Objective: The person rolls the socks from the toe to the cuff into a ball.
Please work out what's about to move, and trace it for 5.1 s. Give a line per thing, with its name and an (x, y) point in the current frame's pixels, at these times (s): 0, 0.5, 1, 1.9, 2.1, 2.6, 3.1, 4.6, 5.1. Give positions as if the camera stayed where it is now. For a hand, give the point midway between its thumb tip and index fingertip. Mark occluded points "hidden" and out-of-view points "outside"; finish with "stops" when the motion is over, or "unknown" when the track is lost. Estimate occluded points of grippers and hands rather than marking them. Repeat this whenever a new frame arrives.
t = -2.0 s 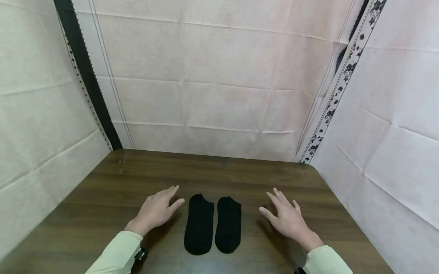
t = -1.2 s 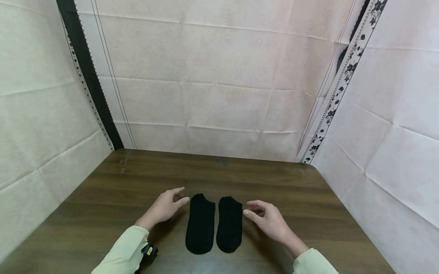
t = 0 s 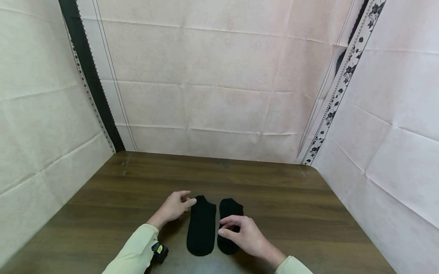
black ankle sock: (202, 226) (202, 226) (202, 226) (201, 226) (201, 226) (200, 226) (202, 220) (219, 215) (228, 218)
left hand: (191, 196) (192, 198) (194, 201) (194, 203) (194, 203) (194, 201) (196, 194) (209, 190) (221, 190)
right hand: (217, 227) (210, 234) (207, 241) (207, 246) (206, 246) (205, 244) (208, 238) (225, 232) (235, 231)

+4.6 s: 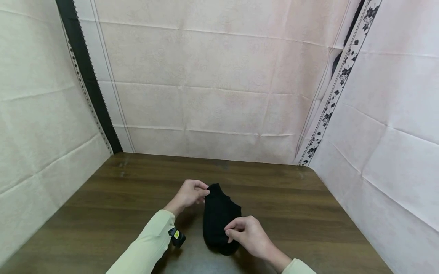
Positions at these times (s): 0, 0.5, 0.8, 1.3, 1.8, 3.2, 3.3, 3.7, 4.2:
black ankle sock: (217, 216) (226, 219) (229, 219) (229, 220) stops
left hand: (207, 191) (219, 191) (222, 191) (223, 193) (222, 198) (220, 236) (222, 241) (222, 254) (222, 250)
right hand: (223, 233) (233, 232) (235, 232) (236, 233) (234, 237) (229, 246) (229, 247) (229, 249) (228, 252)

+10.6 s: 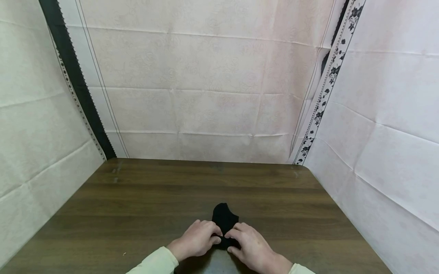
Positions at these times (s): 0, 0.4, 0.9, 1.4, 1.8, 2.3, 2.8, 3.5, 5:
black ankle sock: (225, 225) (226, 225) (225, 226) (225, 227) (225, 227) (224, 228) (223, 229) (222, 232) (222, 235)

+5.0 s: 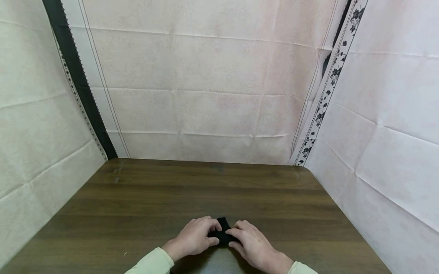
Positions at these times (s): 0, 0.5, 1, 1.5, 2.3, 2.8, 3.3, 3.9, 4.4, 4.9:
black ankle sock: (224, 238) (222, 238) (224, 238) (224, 238) (224, 237) (225, 237) (222, 237) (224, 237) (224, 233) (222, 228)
left hand: (219, 237) (218, 240) (218, 238) (219, 237) (219, 237) (220, 235) (219, 240) (218, 236) (219, 234) (219, 226)

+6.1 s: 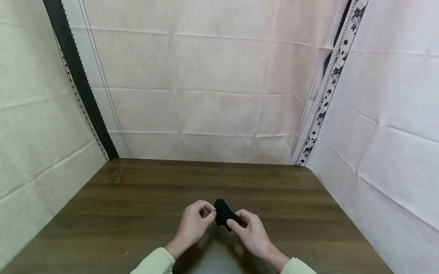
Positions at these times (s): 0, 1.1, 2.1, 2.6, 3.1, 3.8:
black ankle sock: (226, 215) (226, 212) (223, 211) (222, 211) (220, 212) (216, 217)
black ankle sock: (226, 215) (226, 212) (223, 211) (222, 211) (220, 212) (216, 217)
left hand: (215, 213) (214, 214) (215, 204) (214, 204) (212, 206) (209, 208)

